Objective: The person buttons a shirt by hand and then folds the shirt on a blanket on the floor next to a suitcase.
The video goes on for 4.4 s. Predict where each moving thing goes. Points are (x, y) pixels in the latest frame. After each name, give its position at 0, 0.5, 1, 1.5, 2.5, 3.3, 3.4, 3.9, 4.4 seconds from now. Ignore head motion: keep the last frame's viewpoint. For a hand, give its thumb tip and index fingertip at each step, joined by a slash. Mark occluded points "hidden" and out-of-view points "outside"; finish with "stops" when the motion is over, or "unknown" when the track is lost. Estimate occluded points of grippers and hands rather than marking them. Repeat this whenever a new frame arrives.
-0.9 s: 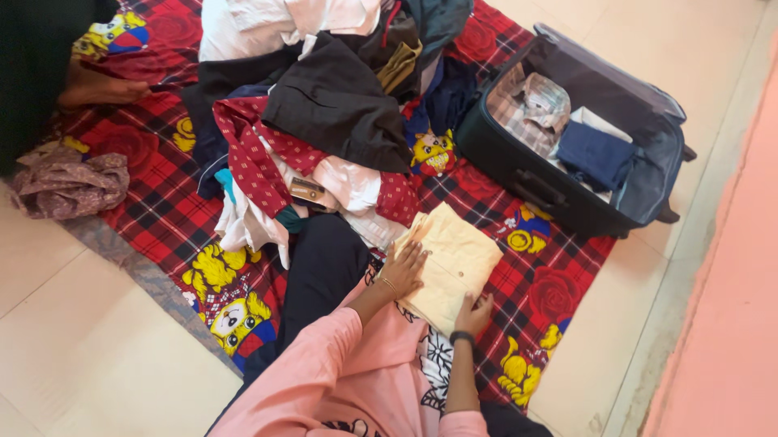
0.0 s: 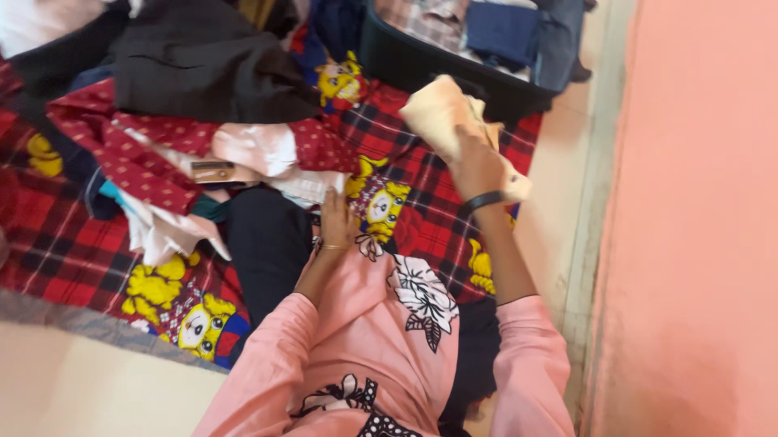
pale yellow collared shirt: (459, 134) (411, 216) (417, 226) stops
left hand: (353, 206)/(342, 188) (352, 203)/(348, 192) (383, 231)/(380, 196) (394, 216)/(392, 181) (386, 170)/(387, 150) (373, 231)/(361, 220) (373, 235)/(361, 226) (379, 248)/(368, 239) (366, 248)/(356, 245)
right hand: (456, 152)/(460, 129) (398, 266)/(397, 237) (428, 239)/(451, 224) (428, 222)/(453, 205) (431, 221)/(448, 205) (406, 240)/(425, 218) (414, 241)/(435, 223) (384, 243)/(389, 220) (364, 210)/(360, 190)

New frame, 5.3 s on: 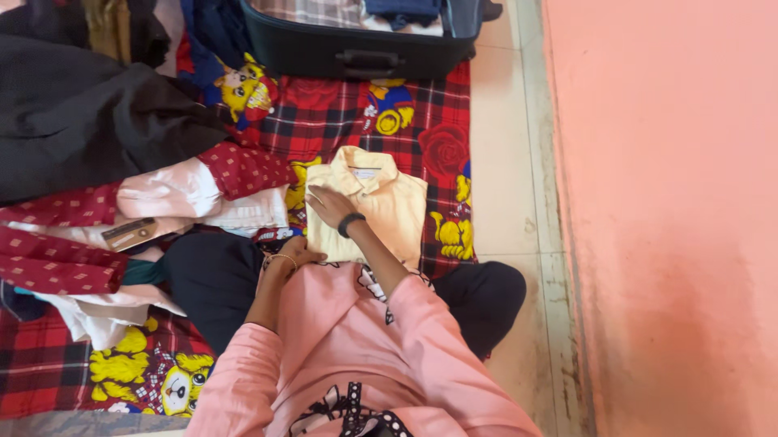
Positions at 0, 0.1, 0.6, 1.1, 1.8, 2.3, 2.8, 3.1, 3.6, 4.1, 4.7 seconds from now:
left hand: (325, 257)/(314, 255) (324, 254)/(317, 253) (318, 243)/(306, 239) (364, 219)/(353, 187) (355, 209)/(358, 201) (353, 181)/(358, 158) (363, 230)/(350, 202) (353, 225)/(338, 196) (340, 222)/(312, 198) (335, 216)/(312, 213) (338, 207)/(327, 193)
right hand: (306, 200)/(310, 184) (326, 212)/(328, 195) (390, 223)/(406, 199) (372, 221)/(380, 196) (362, 211)/(378, 187) (358, 214)/(369, 189) (378, 216)/(393, 192) (389, 212)/(407, 191) (394, 231)/(412, 209) (413, 220)/(425, 220) (407, 219)/(411, 208)

